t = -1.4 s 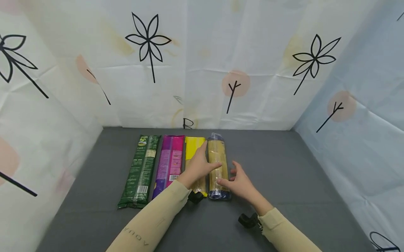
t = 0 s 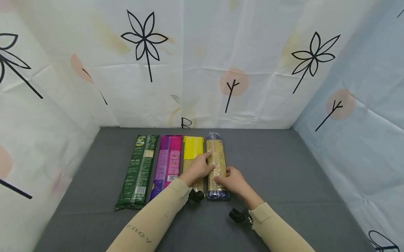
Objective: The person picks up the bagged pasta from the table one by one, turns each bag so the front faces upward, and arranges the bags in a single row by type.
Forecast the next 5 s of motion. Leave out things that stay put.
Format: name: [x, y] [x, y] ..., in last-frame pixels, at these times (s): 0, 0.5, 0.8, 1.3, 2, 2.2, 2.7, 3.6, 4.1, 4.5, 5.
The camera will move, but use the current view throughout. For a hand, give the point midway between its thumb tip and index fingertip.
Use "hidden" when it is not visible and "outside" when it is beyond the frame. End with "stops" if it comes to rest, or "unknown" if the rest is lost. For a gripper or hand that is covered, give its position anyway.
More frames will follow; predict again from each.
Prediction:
blue and clear spaghetti bag: [217, 166] [216, 165] [215, 163] [213, 158] [207, 155] [206, 155] [207, 162] [211, 165] [228, 156] [248, 152] [248, 151]
left hand: [213, 159] [212, 158] [211, 157] [209, 148] [202, 147] [200, 148] [200, 147] [205, 151] [223, 159] [246, 174] [249, 174]
right hand: [218, 175] [214, 172] [214, 171] [215, 168] [209, 172] [208, 174] [214, 167] [216, 175] [235, 165] [253, 159] [254, 158]

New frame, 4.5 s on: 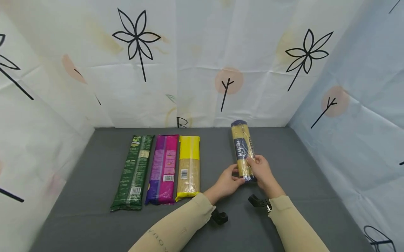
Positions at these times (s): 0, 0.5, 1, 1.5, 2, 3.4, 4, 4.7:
left hand: [242, 173] [245, 173] [244, 174] [233, 166] [199, 154] [186, 151] stops
right hand: [249, 158] [250, 156] [251, 156] [248, 148] [226, 150] [192, 171] [191, 175] [193, 168]

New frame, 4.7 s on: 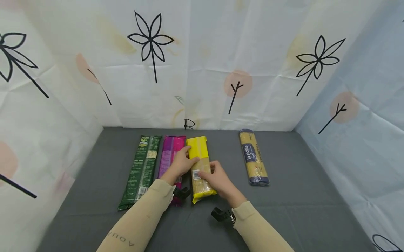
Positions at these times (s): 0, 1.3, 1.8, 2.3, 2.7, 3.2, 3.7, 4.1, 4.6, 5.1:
yellow spaghetti bag: [200, 168] [201, 151] [198, 157] [196, 160] [194, 164] [194, 163] [196, 166] [200, 162] [212, 156] [224, 155]
left hand: [193, 151] [191, 139] [187, 142] [183, 143] [182, 144] [183, 142] [185, 144] [189, 146] [205, 154] [221, 169]
right hand: [201, 170] [204, 163] [200, 168] [198, 169] [196, 172] [204, 168] [204, 171] [207, 167] [219, 161] [230, 159]

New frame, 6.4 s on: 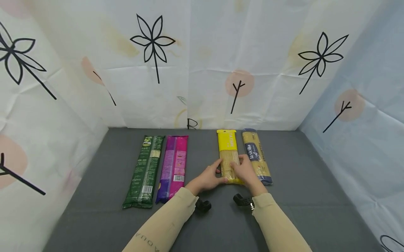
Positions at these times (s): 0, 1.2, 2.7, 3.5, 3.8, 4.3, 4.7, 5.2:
pink and purple spaghetti bag: [173, 168] [173, 168] [173, 168] [175, 173] [176, 172] [177, 173] [176, 172] [181, 164]
left hand: [225, 169] [213, 162] [178, 142] [177, 143] [177, 143] [176, 143] [176, 138] [172, 129]
right hand: [234, 160] [226, 152] [184, 171] [180, 177] [181, 177] [181, 177] [181, 176] [183, 171]

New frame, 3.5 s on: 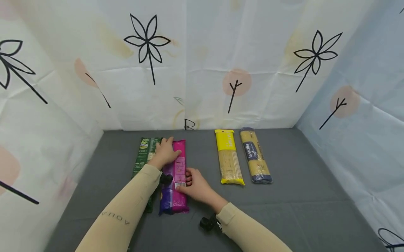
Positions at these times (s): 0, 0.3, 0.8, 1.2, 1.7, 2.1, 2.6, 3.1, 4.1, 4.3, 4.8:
pink and purple spaghetti bag: [174, 175] [175, 175] [175, 176] [175, 174] [180, 166] [184, 162] [189, 155] [190, 149] [184, 149] stops
left hand: [174, 144] [174, 144] [174, 145] [174, 140] [169, 130] [173, 129] [176, 128] [173, 128] [166, 134] stops
right hand: [179, 179] [180, 180] [180, 179] [180, 178] [182, 173] [188, 170] [194, 163] [196, 160] [191, 163] stops

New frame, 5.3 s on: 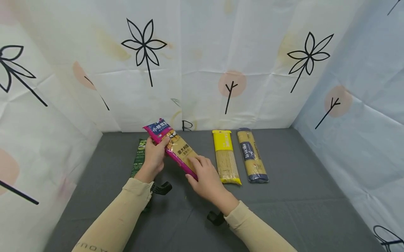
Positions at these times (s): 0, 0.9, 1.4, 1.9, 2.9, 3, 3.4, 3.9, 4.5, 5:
pink and purple spaghetti bag: [179, 151] [181, 160] [183, 161] [189, 156] [196, 159] stops
left hand: [161, 134] [163, 134] [168, 136] [181, 148] [190, 157] [188, 158] [187, 165] [188, 165] [188, 166] [170, 160]
right hand: [185, 167] [191, 166] [192, 168] [195, 163] [203, 162] [204, 162] [202, 165] [202, 165] [202, 166] [189, 167]

